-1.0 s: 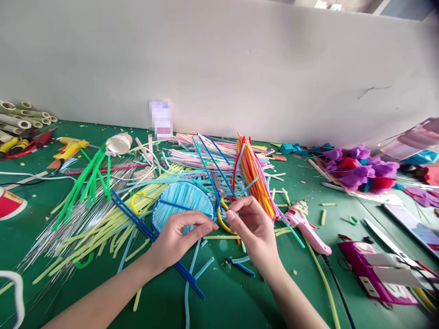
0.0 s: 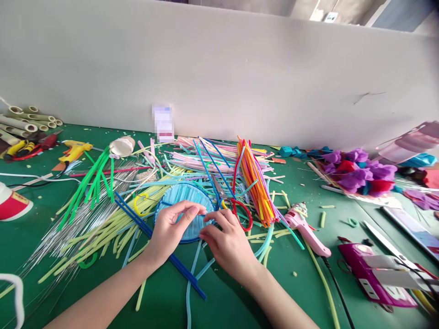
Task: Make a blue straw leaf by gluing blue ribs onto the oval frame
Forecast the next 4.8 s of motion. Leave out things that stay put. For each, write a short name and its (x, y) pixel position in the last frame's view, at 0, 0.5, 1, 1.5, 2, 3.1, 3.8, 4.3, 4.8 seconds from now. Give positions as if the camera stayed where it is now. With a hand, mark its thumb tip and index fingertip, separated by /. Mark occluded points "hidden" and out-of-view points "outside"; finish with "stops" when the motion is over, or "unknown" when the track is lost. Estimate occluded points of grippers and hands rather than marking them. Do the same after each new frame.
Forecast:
blue woven oval leaf: (185, 212) (185, 212) (185, 212) (185, 212) (185, 212) (186, 212) (185, 203) (177, 179) (189, 202)
long dark blue pipe cleaner: (209, 176) (209, 176) (209, 176) (209, 176) (209, 176) (209, 176) (209, 176) (209, 176) (226, 202)
left hand: (198, 207)/(205, 212) (200, 209)/(204, 208) (212, 217)/(212, 223) (206, 214)/(208, 219) (219, 230)/(217, 232) (185, 197)/(183, 184) (187, 177)/(182, 176) (172, 150)/(165, 148) (191, 171)/(183, 166)
right hand: (205, 232)/(201, 235) (194, 230)/(198, 225) (220, 211)/(221, 210) (202, 234)/(204, 213) (239, 203)/(237, 200) (239, 203)/(246, 212) (235, 204)/(229, 207) (239, 202)/(228, 194) (225, 210)/(228, 203)

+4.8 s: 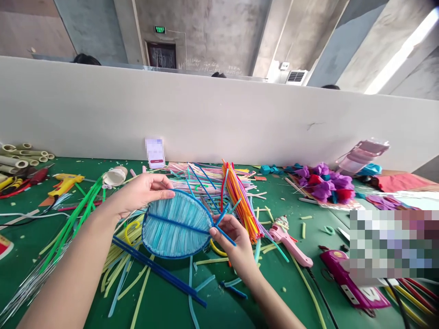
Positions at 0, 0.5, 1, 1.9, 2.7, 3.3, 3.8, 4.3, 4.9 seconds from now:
blue woven oval leaf: (178, 225) (167, 232) (154, 230) (191, 214) (191, 204) (166, 154) (161, 169) (153, 155) (156, 156)
scissors with red and yellow handles: (219, 236) (219, 236) (219, 236) (219, 236) (219, 236) (219, 236) (216, 229) (224, 232) (206, 200)
long dark blue pipe cleaner: (211, 222) (222, 206) (192, 247) stops
left hand: (179, 197)/(172, 192) (174, 205)/(170, 202) (170, 205)/(165, 206) (181, 218)/(186, 210) (162, 213)/(154, 189) (152, 165)/(152, 154) (153, 153)/(149, 151) (149, 159)/(151, 136) (150, 156)/(150, 135)
right hand: (211, 230)/(215, 222) (232, 214)/(231, 211) (227, 227)/(210, 217) (212, 208)/(208, 210) (211, 202)/(216, 210) (314, 218)/(291, 211) (225, 239)/(223, 228) (217, 260)/(219, 234) (182, 215)/(202, 187)

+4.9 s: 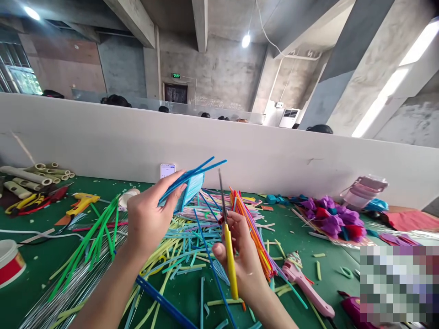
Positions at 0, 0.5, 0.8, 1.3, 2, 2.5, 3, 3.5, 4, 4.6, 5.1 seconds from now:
blue woven oval leaf: (189, 189) (196, 196) (197, 199) (198, 197) (189, 191) (190, 219) (194, 228) (204, 216) (219, 197) (225, 192) (222, 191)
scissors with red and yellow handles: (227, 230) (217, 218) (222, 218) (223, 219) (229, 213) (230, 233) (231, 253) stops
left hand: (184, 189)/(186, 172) (193, 193)/(196, 183) (194, 194)/(196, 182) (198, 194)/(201, 181) (185, 188)/(185, 169) (181, 185)/(184, 173) (189, 189)/(192, 183) (194, 189)/(191, 176) (208, 207)/(205, 204) (207, 204)/(204, 211) (204, 201)/(201, 205)
right hand: (204, 243)/(219, 217) (206, 235)/(217, 207) (216, 229)/(219, 209) (209, 226)/(226, 230) (217, 218)/(229, 222) (228, 232)/(233, 229) (225, 209)/(220, 230) (227, 207)/(219, 215) (244, 198)/(231, 201) (245, 198)/(236, 200) (239, 199)/(233, 197)

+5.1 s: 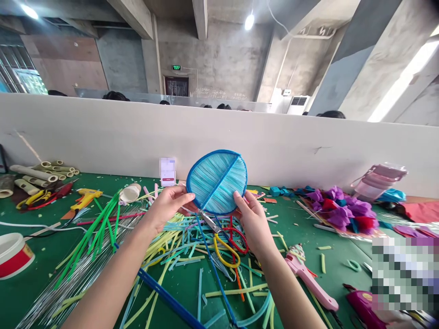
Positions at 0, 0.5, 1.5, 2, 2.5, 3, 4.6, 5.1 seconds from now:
blue woven oval leaf: (217, 183) (206, 199) (204, 211) (193, 222) (201, 254) (194, 242) (193, 245) (192, 250)
pink glue gun: (306, 276) (306, 276) (306, 276) (306, 276) (306, 276) (306, 276) hidden (239, 245)
yellow-green pipe cleaner: (322, 314) (322, 314) (322, 314) (322, 314) (322, 314) (322, 314) hidden (223, 281)
left hand: (198, 193)/(197, 198) (179, 172)/(196, 179) (192, 201)/(197, 195) (183, 233)/(186, 224) (171, 227)/(194, 232) (169, 227)/(183, 223) (171, 235)/(175, 253) (173, 238)/(169, 268)
right hand: (235, 190)/(230, 189) (235, 206)/(225, 200) (232, 196)/(229, 208) (213, 204)/(211, 212) (201, 214)/(197, 216) (293, 243)/(297, 252) unknown

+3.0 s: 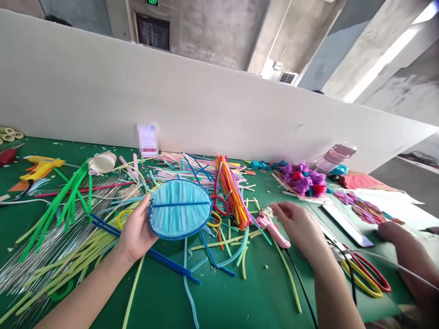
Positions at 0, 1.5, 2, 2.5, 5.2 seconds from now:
blue woven oval leaf: (180, 209) (179, 211) (178, 216) (178, 216) (178, 187)
pink glue gun: (272, 228) hidden (224, 209) hidden hidden
yellow-green pipe cleaner: (289, 275) hidden (211, 241) (212, 239) (240, 278)
left hand: (153, 197)/(168, 193) (157, 204)/(161, 220) (159, 207)/(156, 233) (219, 253)/(212, 267) (171, 209)/(171, 215)

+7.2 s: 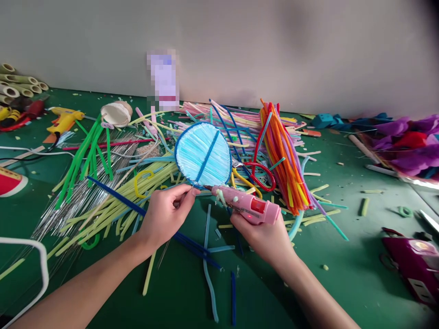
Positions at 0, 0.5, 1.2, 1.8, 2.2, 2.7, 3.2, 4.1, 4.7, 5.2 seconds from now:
blue woven oval leaf: (204, 156) (202, 156) (201, 157) (201, 157) (200, 157) (200, 157) (200, 160) (200, 160) (200, 160) (204, 168)
pink glue gun: (247, 204) (252, 204) (257, 203) (260, 203) (262, 203) (273, 193) (286, 185) (281, 187) (289, 186) (290, 181)
left hand: (197, 192)/(197, 205) (196, 190)/(195, 204) (195, 189)/(194, 204) (193, 189)/(193, 201) (192, 189)/(193, 202) (193, 189)/(193, 200) (194, 188)/(197, 195) (194, 188)/(197, 196) (194, 188)/(197, 198) (196, 192)/(185, 213)
right hand: (235, 215)/(237, 220) (240, 215)/(244, 222) (244, 217)/(252, 223) (247, 215)/(235, 203) (252, 214)/(250, 218) (249, 202)/(253, 201) (266, 191)/(278, 189) (268, 194)/(299, 193) (283, 192)/(294, 203) (268, 191)/(291, 204)

